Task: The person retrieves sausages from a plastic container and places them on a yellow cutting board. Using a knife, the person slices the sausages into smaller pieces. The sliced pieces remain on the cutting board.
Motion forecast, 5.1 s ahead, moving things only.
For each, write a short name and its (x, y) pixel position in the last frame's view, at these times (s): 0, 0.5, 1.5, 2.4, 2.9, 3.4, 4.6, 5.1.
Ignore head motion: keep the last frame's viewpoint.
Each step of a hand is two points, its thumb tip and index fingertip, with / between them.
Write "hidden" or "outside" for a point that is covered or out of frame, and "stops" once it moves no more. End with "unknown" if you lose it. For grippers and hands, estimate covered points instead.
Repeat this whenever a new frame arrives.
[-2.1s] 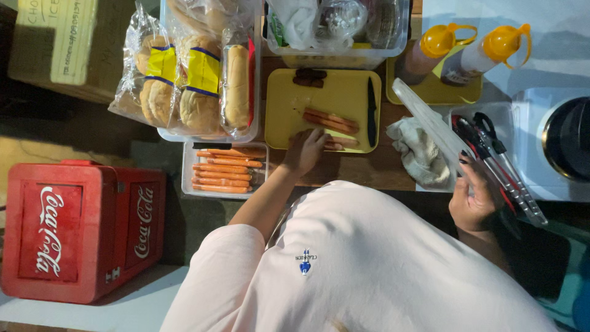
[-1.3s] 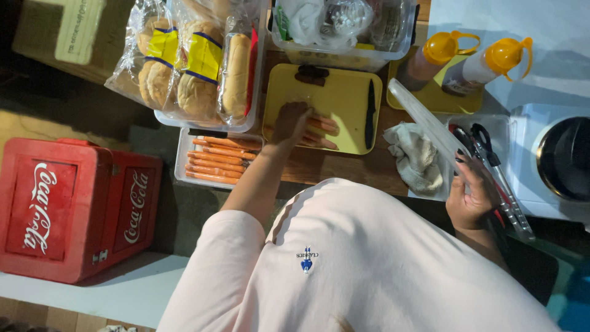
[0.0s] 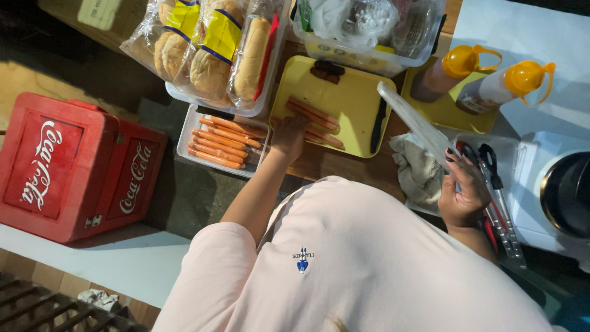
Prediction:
clear plastic container lid: (418, 127) (417, 128) (413, 129) (401, 124) (398, 126) (288, 154) (158, 147) (152, 140)
orange sausage: (312, 116) (308, 118) (300, 113) stops
orange sausage: (319, 134) (318, 134) (297, 126) (294, 116) stops
orange sausage: (311, 138) (296, 131) (292, 123) stops
left hand: (298, 135)/(307, 120) (325, 139)/(321, 112) (335, 152)/(337, 142) (247, 146)/(243, 133) (199, 142)/(194, 130) (187, 138)/(188, 128) (116, 157)/(114, 141) (110, 156)/(107, 141)
right hand: (451, 168)/(451, 159) (449, 169)/(450, 161) (448, 172)/(446, 163) (436, 164)/(435, 157) (436, 166)/(434, 160) (325, 182)/(315, 176) (248, 130)/(250, 120) (241, 141)/(240, 132)

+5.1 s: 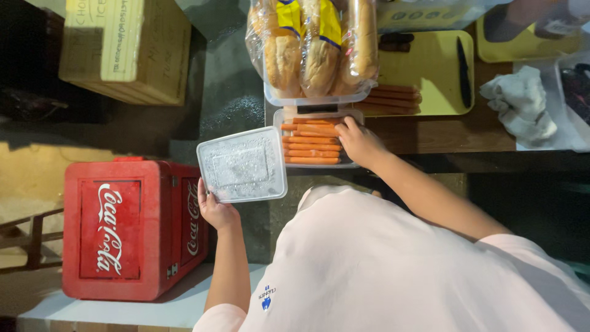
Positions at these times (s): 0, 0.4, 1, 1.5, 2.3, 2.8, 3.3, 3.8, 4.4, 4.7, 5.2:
clear plastic container lid: (242, 165) (272, 156) (305, 141) (300, 139) (270, 169) (298, 138) (297, 141) (319, 122) stops
yellow cutting board: (415, 74) (415, 74) (415, 74) (415, 74) (415, 74) (415, 74) (415, 74) (415, 74) (422, 80) (424, 91) (422, 95)
orange sausage: (394, 89) (394, 89) (394, 89) (394, 89) (394, 89) (373, 82) (369, 79) (395, 71) (441, 102) (444, 109) (443, 81)
orange sausage: (394, 96) (394, 96) (394, 96) (394, 96) (394, 96) (373, 88) (369, 85) (394, 73) (440, 102) (445, 108) (416, 71)
orange sausage: (318, 127) (347, 132) (400, 83) (368, 80) (322, 114) hidden hidden hidden hidden hidden hidden
left hand: (210, 191)/(202, 177) (232, 174)/(224, 158) (269, 158)/(258, 145) (276, 154)/(255, 148) (242, 186)/(226, 178) (269, 155)/(247, 147) (277, 156)/(251, 154) (365, 129)/(368, 110) (435, 124)/(437, 118) (442, 112)/(436, 101) (409, 86)/(404, 87)
right hand: (341, 139)/(337, 130) (372, 140)/(367, 128) (417, 95)/(417, 82) (395, 85)/(390, 74) (344, 114)/(332, 109) (394, 106)/(391, 90) (381, 99)/(382, 82) (403, 87)/(403, 83) (444, 110)/(443, 109) (445, 117)/(440, 113) (451, 100)/(440, 98)

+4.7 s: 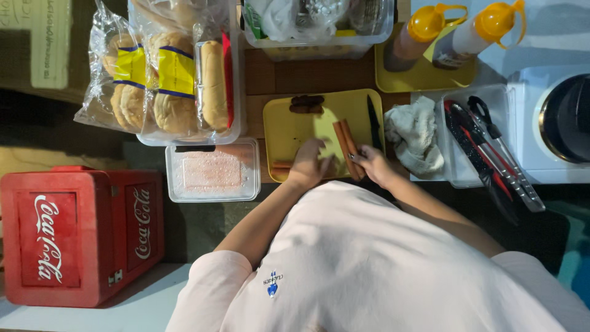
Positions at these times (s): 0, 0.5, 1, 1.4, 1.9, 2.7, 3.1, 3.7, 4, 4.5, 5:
orange sausage: (353, 147) (344, 123) (299, 150) (299, 150) (299, 150) (299, 150) (299, 150) (299, 150) (299, 150) (299, 150) (296, 146)
orange sausage: (346, 150) (308, 119) (314, 142) (332, 142) (356, 141) (346, 130) (348, 133) (348, 136) (341, 138) (347, 142) (361, 148)
clear sausage wrapper: hidden hidden hidden hidden hidden hidden hidden hidden (359, 160) (425, 129) (423, 124)
left hand: (334, 159)/(331, 147) (309, 130)/(307, 128) (318, 131)/(332, 136) (336, 140)/(344, 145) (359, 142)/(364, 149) (341, 117)/(352, 118) (342, 119)/(355, 121) (335, 117)/(348, 121) (315, 106)/(328, 108) (350, 131)/(345, 112) (324, 155)/(314, 129)
right hand: (352, 156)/(350, 151) (348, 144)/(339, 141) (326, 166)/(322, 171) (341, 163)/(336, 170) (362, 158)/(360, 167) (363, 158)/(359, 159) (362, 155)/(365, 156) (364, 161)/(371, 164) (364, 172)/(368, 173) (423, 150)/(418, 143) (419, 141)/(420, 141)

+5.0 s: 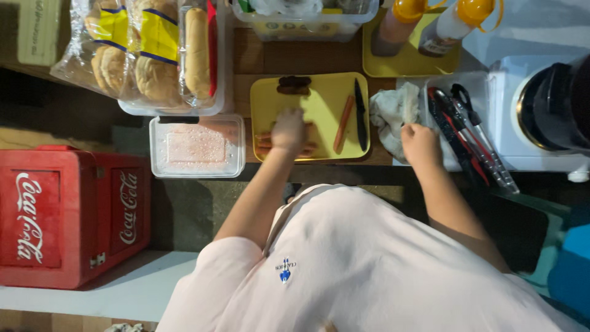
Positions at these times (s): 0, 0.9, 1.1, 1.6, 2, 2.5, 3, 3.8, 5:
orange sausage: (284, 132) (305, 119) (302, 119) (333, 106) (341, 109) (347, 109) (343, 108) (346, 116) (333, 118)
clear sausage wrapper: (408, 109) (339, 130) (343, 130) hidden hidden hidden hidden hidden hidden
clear sausage wrapper: hidden hidden hidden hidden hidden hidden (363, 136) (412, 107) (368, 74)
left hand: (311, 140)/(301, 115) (306, 118)/(304, 110) (300, 120)/(299, 112) (335, 102)/(342, 97) (338, 97)/(349, 105) (340, 81)/(345, 93) (312, 70)/(319, 81) (354, 100)/(343, 88) (269, 148)/(271, 131)
right hand: (404, 126)/(406, 126) (352, 121)/(348, 116) (368, 119)/(362, 113) (341, 129)/(340, 117) (348, 140)/(345, 144) (358, 134)/(354, 139) (372, 147)/(373, 150) (410, 127)/(418, 116) (380, 88)/(377, 81)

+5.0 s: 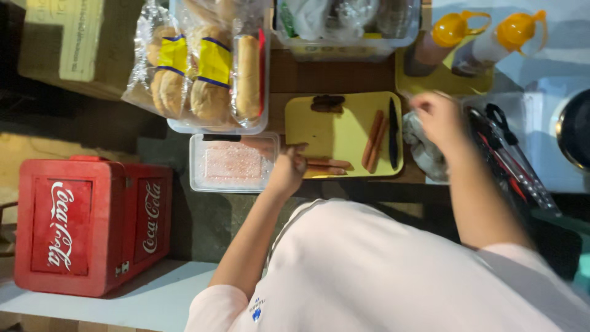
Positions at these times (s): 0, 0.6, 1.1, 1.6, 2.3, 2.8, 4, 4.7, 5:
orange sausage: (324, 163) (317, 158) (334, 149) (349, 143) (350, 151) (357, 143) (362, 137) (354, 132) (352, 138)
clear sausage wrapper: (404, 95) (329, 76) stops
left hand: (300, 164)/(303, 147) (311, 169)/(312, 156) (331, 165)/(328, 140) (352, 136)/(363, 142) (333, 114)/(347, 119) (354, 139)/(368, 141) (341, 100)/(347, 113) (345, 112)/(354, 116) (336, 109)/(342, 117)
right hand: (418, 111)/(415, 104) (356, 97)/(349, 86) (353, 156)/(355, 152) (356, 167)/(357, 172) (353, 167)/(356, 174) (362, 166)/(368, 178) (376, 159)/(376, 159) (371, 163)/(369, 159) (371, 168)/(374, 163)

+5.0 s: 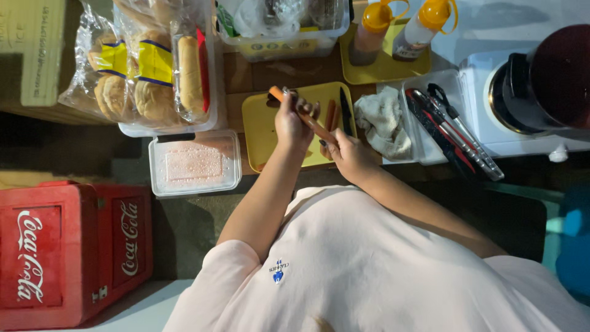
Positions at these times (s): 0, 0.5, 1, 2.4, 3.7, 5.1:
orange sausage: (302, 114) (302, 116) (304, 116) (314, 122) (300, 114) (300, 114)
orange sausage: (264, 167) (264, 167) (264, 167) (264, 167) (301, 128) (286, 112)
clear sausage wrapper: hidden (331, 137) (336, 135) (299, 56) (306, 70) (306, 70)
left hand: (289, 93)/(295, 100) (283, 97)/(291, 103) (287, 97)/(295, 105) (317, 138)/(317, 119) (300, 134)/(300, 125) (301, 128)/(312, 123)
right hand: (329, 143)/(332, 139) (336, 144)/(340, 145) (341, 141)/(342, 139) (310, 70)/(304, 67) (307, 136)/(304, 121) (308, 145)/(305, 149)

